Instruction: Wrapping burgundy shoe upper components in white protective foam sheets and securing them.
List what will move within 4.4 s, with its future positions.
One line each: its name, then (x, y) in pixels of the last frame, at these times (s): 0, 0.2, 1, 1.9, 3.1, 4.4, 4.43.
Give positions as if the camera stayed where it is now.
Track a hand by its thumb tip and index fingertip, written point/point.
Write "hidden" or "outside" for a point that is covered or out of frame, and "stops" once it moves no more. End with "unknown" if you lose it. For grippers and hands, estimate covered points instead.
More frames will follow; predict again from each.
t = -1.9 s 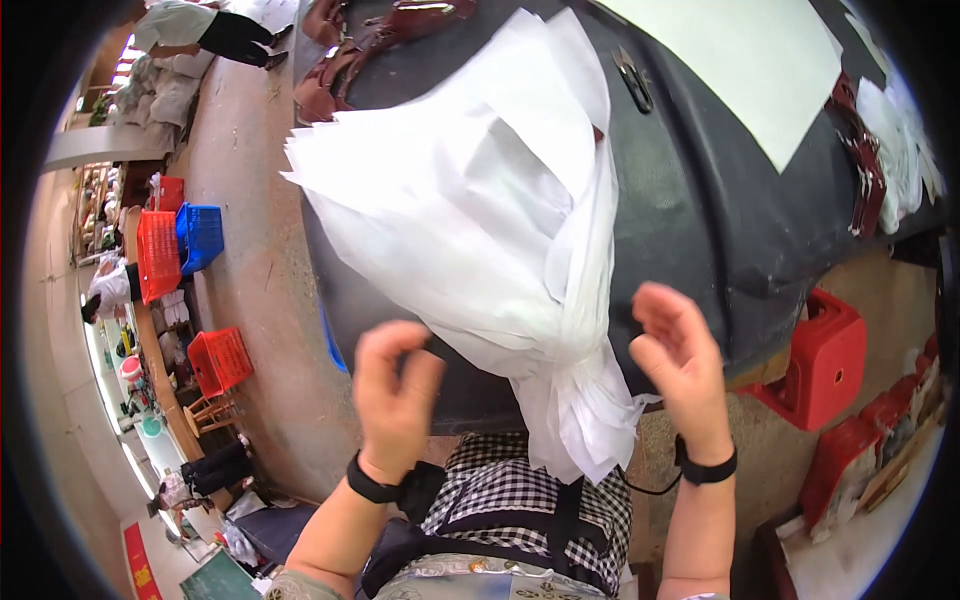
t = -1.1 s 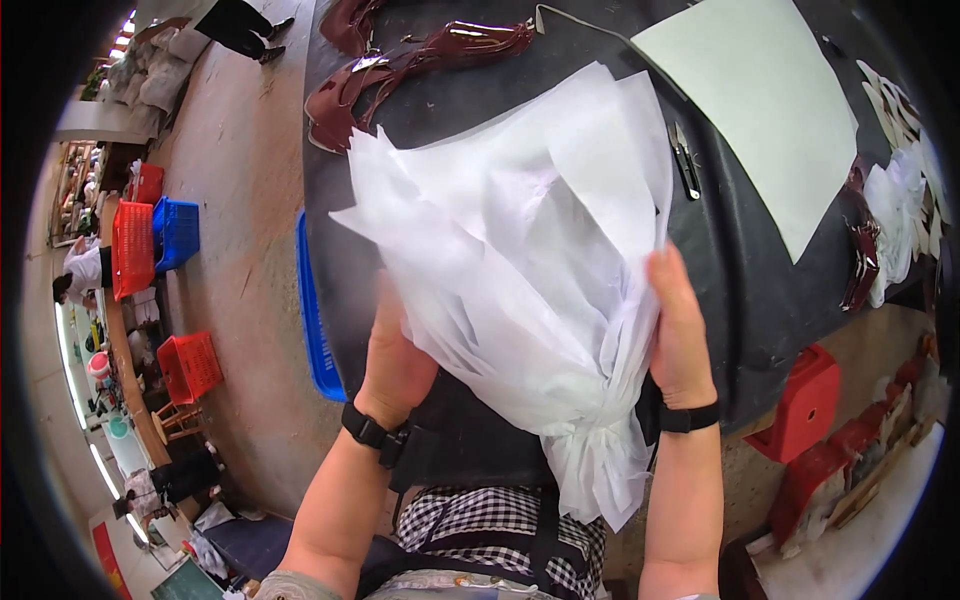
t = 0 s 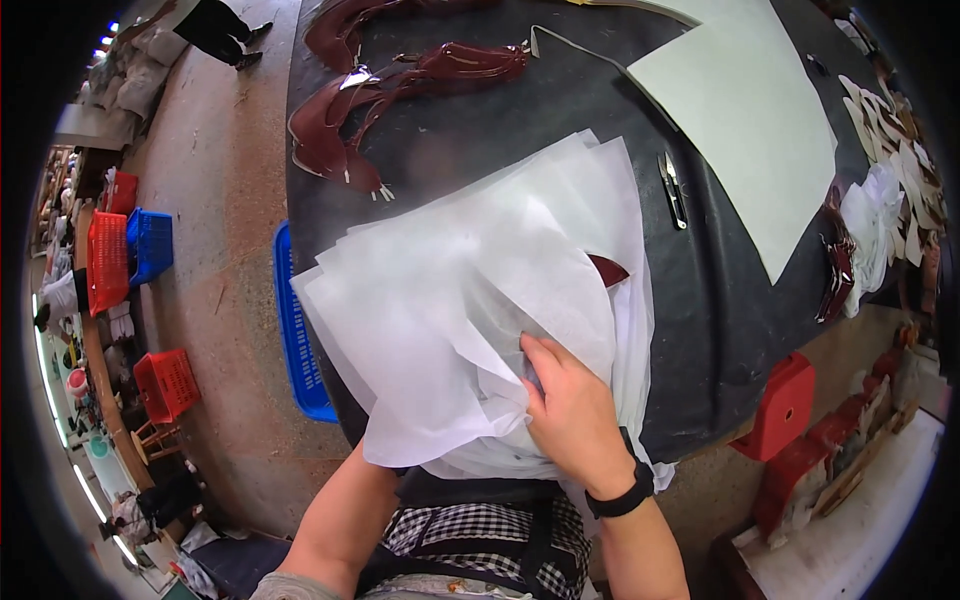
white foam-wrapped bundle: (495, 322) (504, 319) (506, 332) (513, 336) (537, 353) (521, 369) (522, 369)
right hand: (525, 380)/(527, 341) (549, 355)/(565, 312) (505, 392)/(523, 338) (525, 403)/(524, 345) (601, 327)/(644, 251) (577, 331)/(564, 279) (574, 334)/(560, 283)

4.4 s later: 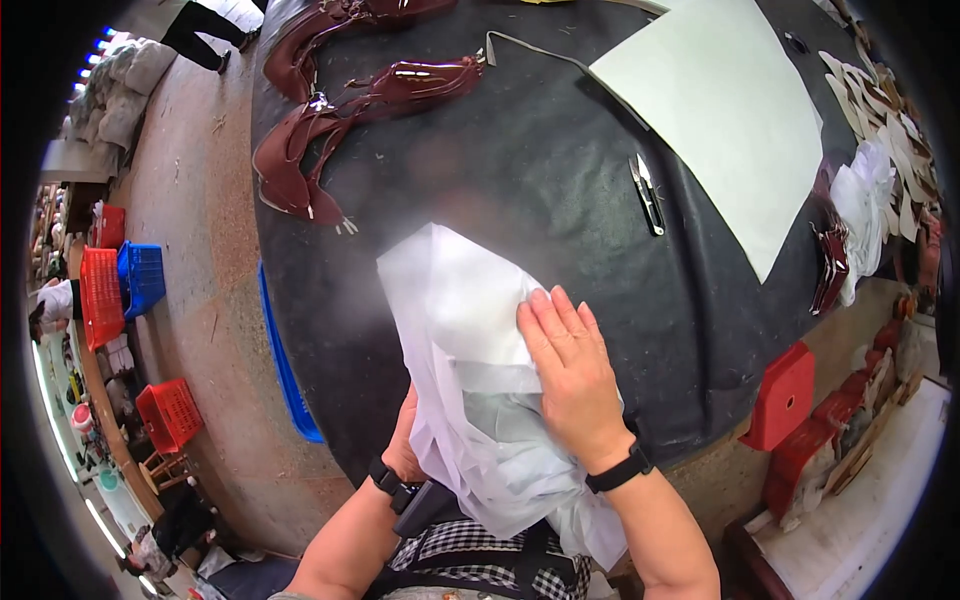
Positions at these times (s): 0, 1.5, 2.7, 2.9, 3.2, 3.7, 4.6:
white foam-wrapped bundle: (495, 393) (504, 395) (504, 351) (496, 350) (474, 370) (489, 366) (480, 401)
left hand: (430, 372)/(460, 368) (431, 397)/(379, 328) (437, 408)/(445, 381) (434, 408)/(435, 379) (436, 459)/(342, 368) (518, 363)/(532, 326) (493, 382)/(516, 347)
right hand: (544, 355)/(523, 306) (590, 320)/(554, 310) (447, 441)/(438, 418) (467, 444)/(466, 421) (540, 374)/(630, 275) (580, 334)/(578, 321) (538, 340)/(539, 336)

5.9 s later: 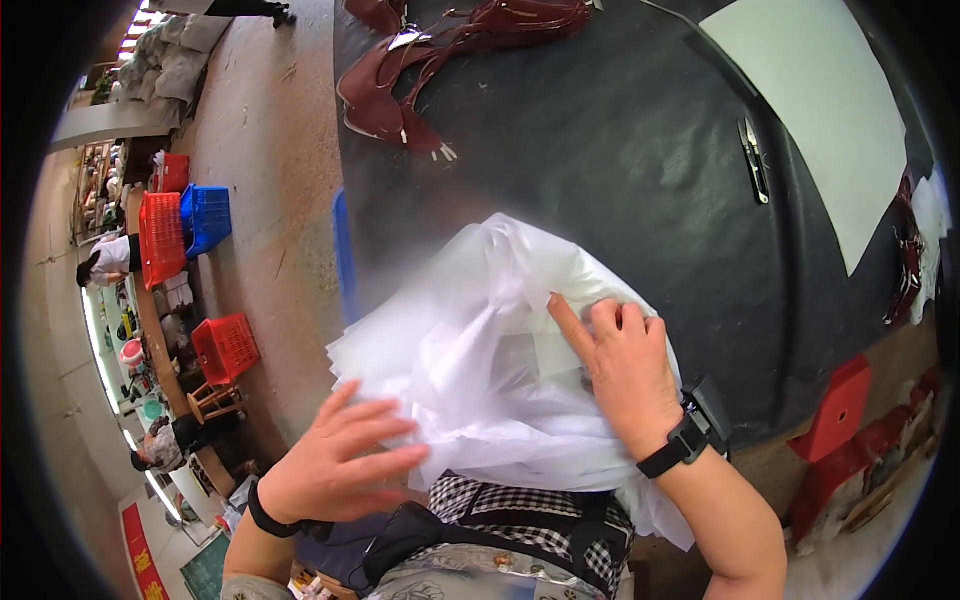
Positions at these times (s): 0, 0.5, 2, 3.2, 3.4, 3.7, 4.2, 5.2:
white foam-wrapped bundle: (510, 375) (525, 369) (568, 358) (560, 344) (567, 341) (556, 337) (558, 339) (552, 344)
left hand: (399, 500)/(425, 454) (445, 408)/(467, 410) (543, 305)/(542, 281) (525, 354)/(524, 354) (541, 347)/(543, 340) (547, 346)/(546, 336) (546, 338)/(548, 322) (462, 339)/(464, 320)
right hand: (605, 348)/(556, 297) (598, 346)/(554, 294) (526, 395)/(564, 329) (567, 375)/(567, 323) (568, 376)/(568, 324) (562, 371)/(569, 320) (549, 357)/(573, 295) (536, 328)/(544, 282)

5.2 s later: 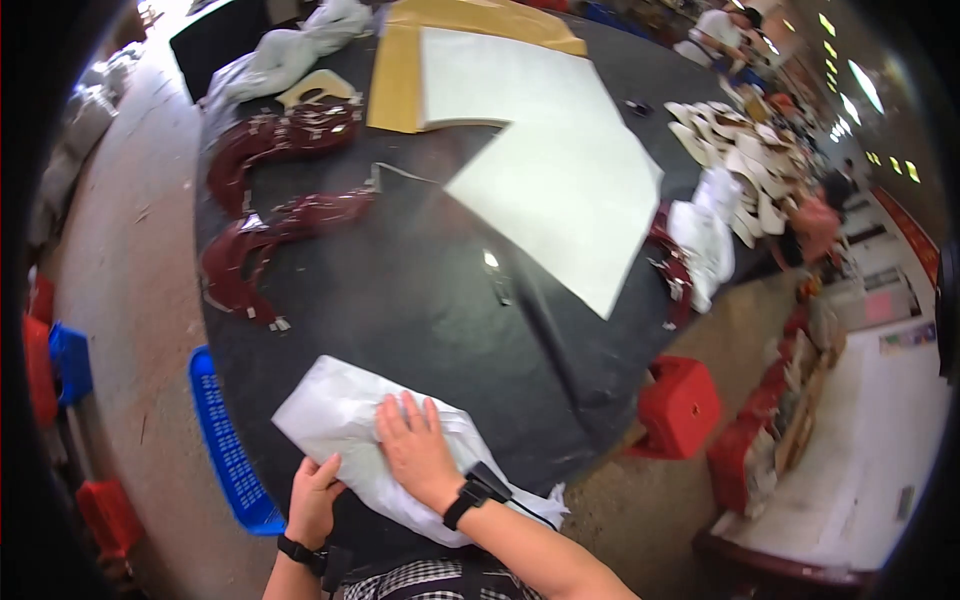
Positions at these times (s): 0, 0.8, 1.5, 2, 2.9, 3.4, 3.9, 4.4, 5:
white foam-wrapped bundle: (405, 450) (424, 450) (449, 444) (448, 451) (450, 464) (459, 466) (461, 467) (471, 465) (482, 462)
white foam-wrapped bundle: (705, 232) (705, 232) (705, 232) (705, 232) (705, 232) (694, 251) (709, 244) (720, 263) (673, 294)
left hand: (337, 458)/(335, 445) (376, 418)/(359, 385) (410, 413)/(394, 387) (395, 427)/(356, 411) (400, 448)/(396, 413) (403, 450)/(399, 414) (408, 454)/(404, 417) unknown
right hand: (390, 441)/(387, 406) (396, 428)/(400, 397) (426, 411)/(429, 386) (417, 415)/(412, 393) (604, 350)/(599, 338) (702, 282)/(701, 288) (720, 272)/(707, 264) (727, 317)/(715, 298) (709, 354)/(677, 317)

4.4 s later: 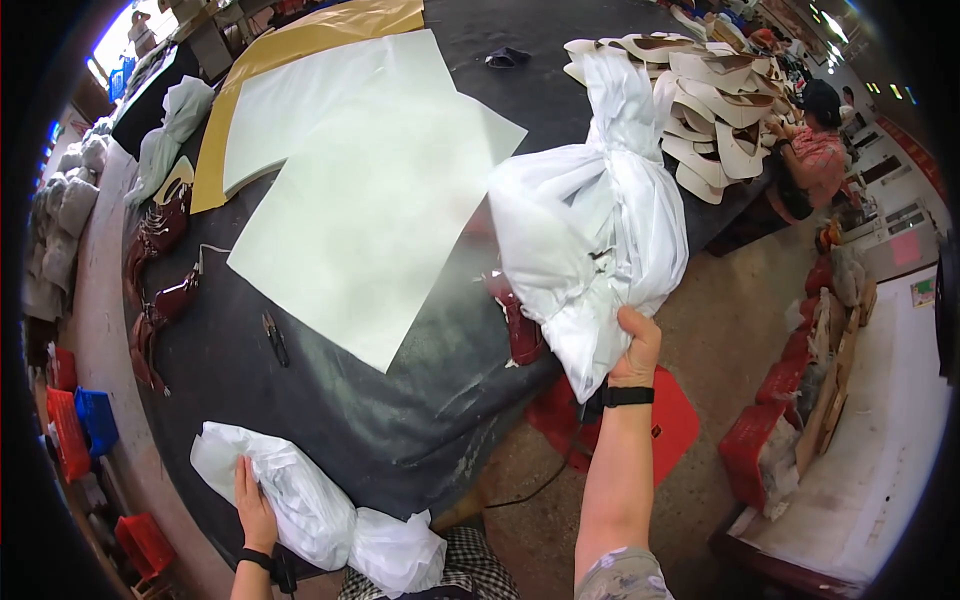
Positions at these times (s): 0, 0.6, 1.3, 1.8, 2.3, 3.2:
white foam-wrapped bundle: (313, 500) (317, 500) (310, 499) (290, 488) (285, 486) (281, 482)
white foam-wrapped bundle: (597, 232) (438, 320) (410, 352) stops
right hand: (620, 314)/(612, 283) (528, 399)/(500, 336) (505, 410)/(532, 354) (299, 509)/(298, 488) (301, 494)/(310, 493) (246, 242)/(251, 239)

